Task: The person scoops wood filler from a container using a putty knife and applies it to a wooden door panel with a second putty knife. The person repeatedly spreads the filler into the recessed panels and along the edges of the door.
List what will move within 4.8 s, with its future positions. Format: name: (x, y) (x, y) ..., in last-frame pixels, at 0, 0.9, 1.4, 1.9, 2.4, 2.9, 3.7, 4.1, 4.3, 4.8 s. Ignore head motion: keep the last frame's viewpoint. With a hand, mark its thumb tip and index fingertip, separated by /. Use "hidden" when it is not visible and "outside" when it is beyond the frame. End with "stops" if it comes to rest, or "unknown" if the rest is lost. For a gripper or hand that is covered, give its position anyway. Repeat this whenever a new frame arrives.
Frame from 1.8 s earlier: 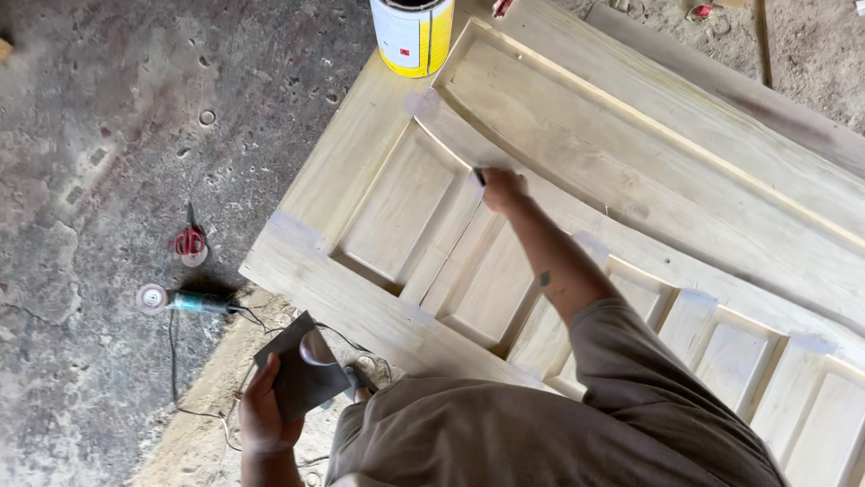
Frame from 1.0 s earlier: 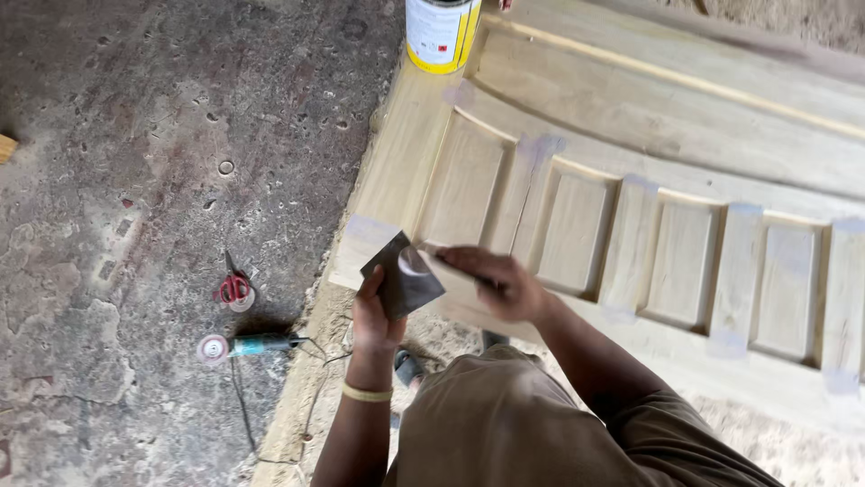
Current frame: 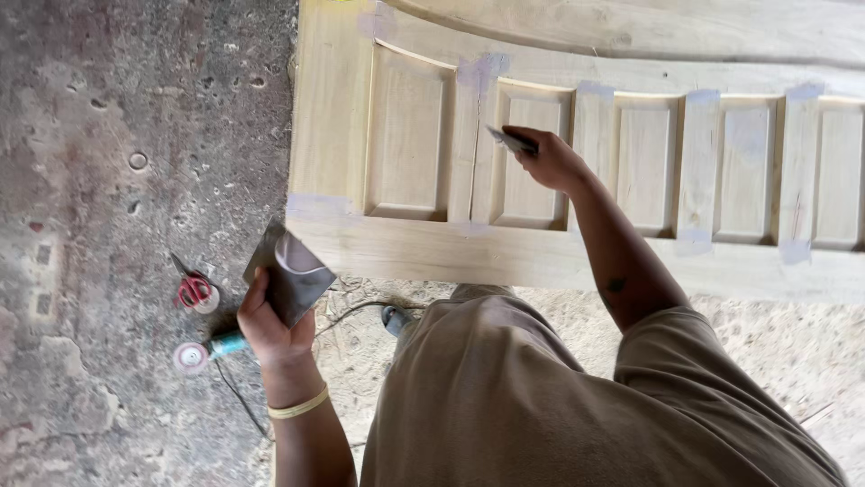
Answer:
wide square metal putty knife: (289, 272) (341, 327) (295, 328) (341, 292) (378, 273) (349, 282) (356, 297) (313, 292) (295, 303) (338, 264)
black-handled putty knife: (512, 141) (474, 108) (465, 138) (439, 251) (430, 268) (501, 158) (499, 169) (473, 134) (466, 193) (395, 279)
left hand: (257, 266)/(272, 236) (312, 329)/(316, 300) (268, 321)/(279, 295) (314, 281)/(337, 263) (354, 257)/(367, 245) (321, 281)/(329, 259) (327, 295)/(338, 273) (285, 289)/(300, 268) (266, 290)/(286, 268) (312, 250)/(334, 237)
right hand: (519, 152)/(507, 131) (488, 121)/(474, 115) (483, 154)/(470, 140) (445, 256)/(413, 234) (429, 284)/(407, 267) (524, 176)/(486, 161) (520, 175)/(495, 177) (491, 147)/(478, 138) (484, 206)/(470, 192) (408, 288)/(376, 263)

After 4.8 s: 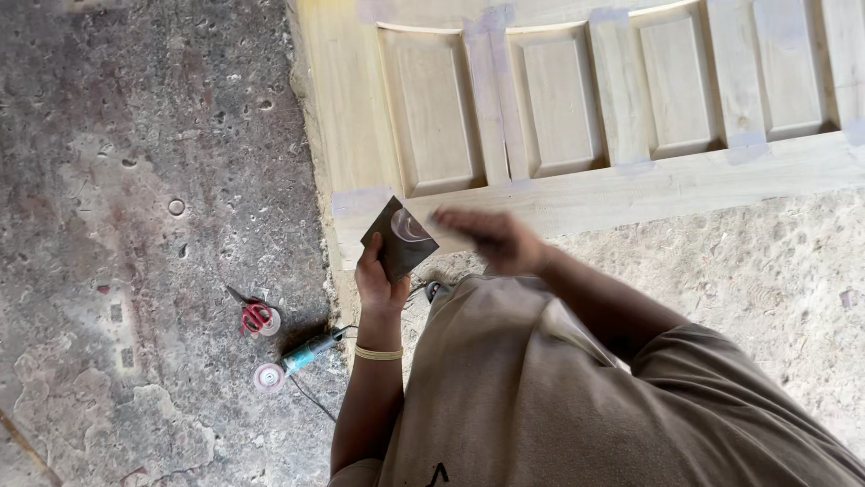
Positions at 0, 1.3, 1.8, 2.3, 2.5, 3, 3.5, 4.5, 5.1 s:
wide square metal putty knife: (399, 239) (366, 277) (416, 226) (449, 204) (452, 193) (477, 299) (473, 338) (375, 335) (424, 254)
black-handled putty knife: (465, 231) (486, 99) (491, 158) (521, 180) (519, 172) (522, 139) (526, 157) (503, 183) (513, 231)
left hand: (372, 231)/(388, 214) (343, 279)/(351, 257) (389, 218)/(404, 199) (433, 197)/(438, 193) (431, 189)/(434, 182) (459, 311)/(456, 290) (456, 353)/(456, 337) (350, 336)/(355, 314) (392, 255)/(408, 232)
right hand: (477, 239)/(445, 218) (511, 108)/(485, 102) (499, 172)/(478, 145) (522, 189)/(501, 176) (557, 164)/(512, 173) (550, 141)/(515, 149) (544, 157)/(516, 161) (522, 194)/(499, 176) (524, 253)/(509, 223)

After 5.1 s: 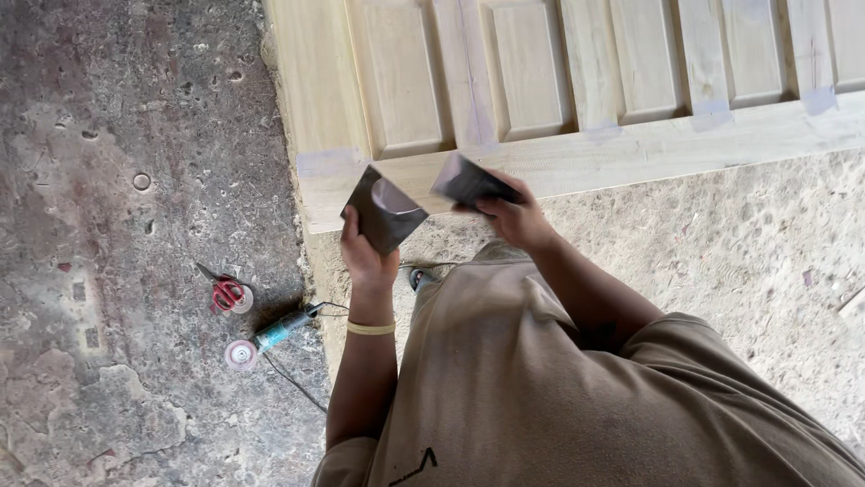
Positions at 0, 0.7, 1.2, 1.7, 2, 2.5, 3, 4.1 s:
wide square metal putty knife: (384, 210) (540, 131) (694, 115) (727, 129) (709, 135) (658, 133) (541, 120) (496, 228)
black-handled putty knife: (470, 183) (618, 197) (716, 194) (743, 215) (723, 221) (661, 225) (644, 158) (536, 17)
left hand: (350, 209)/(368, 187) (509, 133)/(523, 116) (666, 113)/(666, 98) unknown
right hand: (482, 205)/(466, 173) (628, 194)/(600, 161) (733, 198)/(710, 149) (766, 213)/(744, 160) (744, 224)/(723, 167) (678, 236)/(666, 177) (654, 169)/(641, 148) (551, 17)/(527, 20)

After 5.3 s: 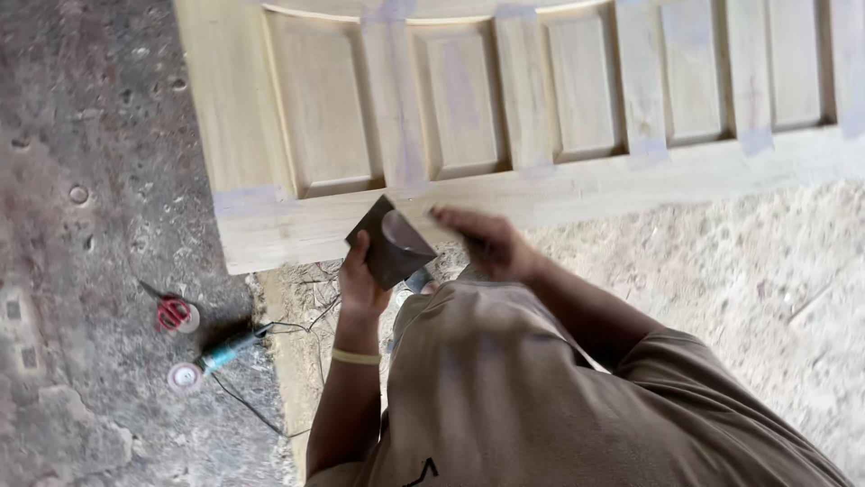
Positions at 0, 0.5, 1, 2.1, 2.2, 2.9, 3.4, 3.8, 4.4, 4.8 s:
wide square metal putty knife: (392, 242) (474, 225) (425, 205) (465, 281) (455, 285) (390, 289) (437, 248) (481, 209) (409, 247) (381, 322)
black-handled putty knife: (457, 227) (552, 240) (587, 121) (534, 82) (531, 79) (519, 149) (507, 238) (550, 194) (551, 21) (539, 36)
left hand: (359, 232)/(380, 215) (459, 200)/(471, 194) (400, 190)/(411, 171) (434, 286)/(433, 260) (426, 289)/(427, 262) (361, 290)/(370, 267) (408, 240)/(422, 219) (461, 190)/(465, 175) (382, 250)/(380, 223) (358, 331)/(351, 305)
right hand: (467, 233)/(445, 210) (536, 252)/(533, 221) (590, 129)/(578, 109) (546, 83)/(526, 81) (541, 84)/(521, 81) (540, 159)/(523, 148) (517, 231)/(494, 217) (548, 210)/(534, 184) (561, 28)/(542, 22) (556, 49)/(534, 46)

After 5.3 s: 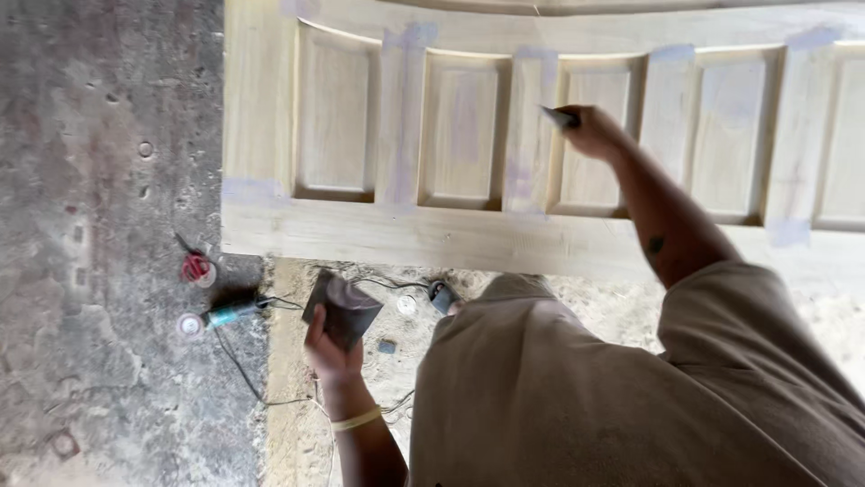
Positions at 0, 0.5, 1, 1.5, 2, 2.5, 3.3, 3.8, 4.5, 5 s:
wide square metal putty knife: (342, 310) (410, 282) (509, 303) (753, 309) (739, 248) (672, 300) (641, 247) (561, 237) (532, 246) (518, 251)
black-handled putty knife: (560, 118) (449, 316) (604, 258) (833, 304) (803, 341) (752, 354) (761, 307) (743, 138) (707, 180) (723, 189)
left hand: (320, 312)/(331, 286) (394, 271)/(416, 258) (498, 282)/(516, 265) (760, 276)/(760, 280) (749, 218)/(753, 224) (670, 277)/(695, 286) (640, 219)/(653, 222) (546, 220)/(555, 202) (513, 229)/(519, 209) (501, 235)/(508, 219)
right hand: (566, 133)/(554, 116) (455, 323)/(434, 319) (624, 250)/(630, 225) (847, 277)/(852, 266) (830, 325)/(847, 319) (721, 381)/(760, 374) (754, 323)/(741, 308) (761, 153)/(737, 133) (733, 183)/(700, 166) (731, 207)/(711, 193)

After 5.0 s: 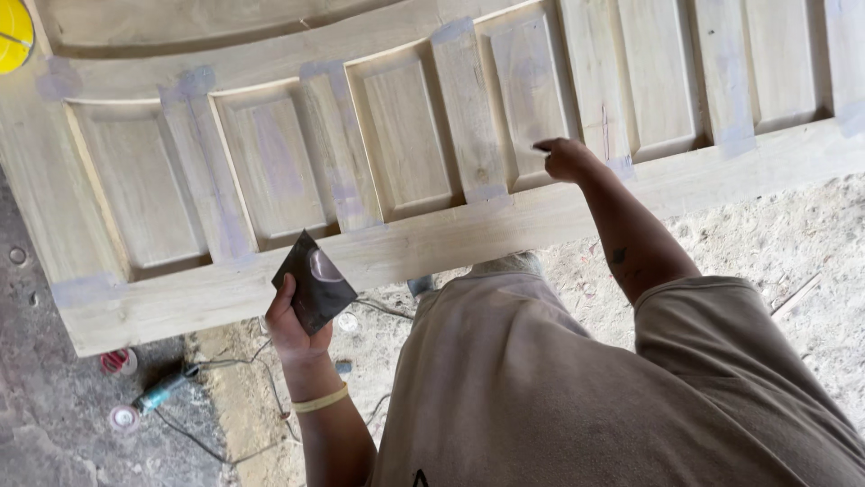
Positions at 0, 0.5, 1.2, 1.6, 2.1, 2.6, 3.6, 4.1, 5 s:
wide square metal putty knife: (314, 281) (301, 328) (289, 379) (254, 372) (237, 373) (237, 382) (414, 275) (466, 225) (545, 273)
black-handled putty knife: (542, 146) (513, 75) (512, 96) (512, 109) (474, 184) (479, 196) (497, 157) (523, 201) (627, 249)
left hand: (285, 274)/(297, 252) (269, 327)/(282, 298) (257, 383)/(263, 354) (223, 375)/(233, 345) (204, 373)/(218, 344) (209, 379)/(223, 350) (389, 269)/(397, 249) (442, 219)/(455, 204) (552, 238)/(564, 243)
right hand: (552, 162)/(535, 152) (523, 79)/(525, 83) (500, 93)/(502, 92) (519, 125)/(513, 119) (486, 194)/(471, 174) (495, 198)/(477, 181) (516, 167)/(486, 155) (533, 206)/(515, 193) (620, 237)/(644, 223)

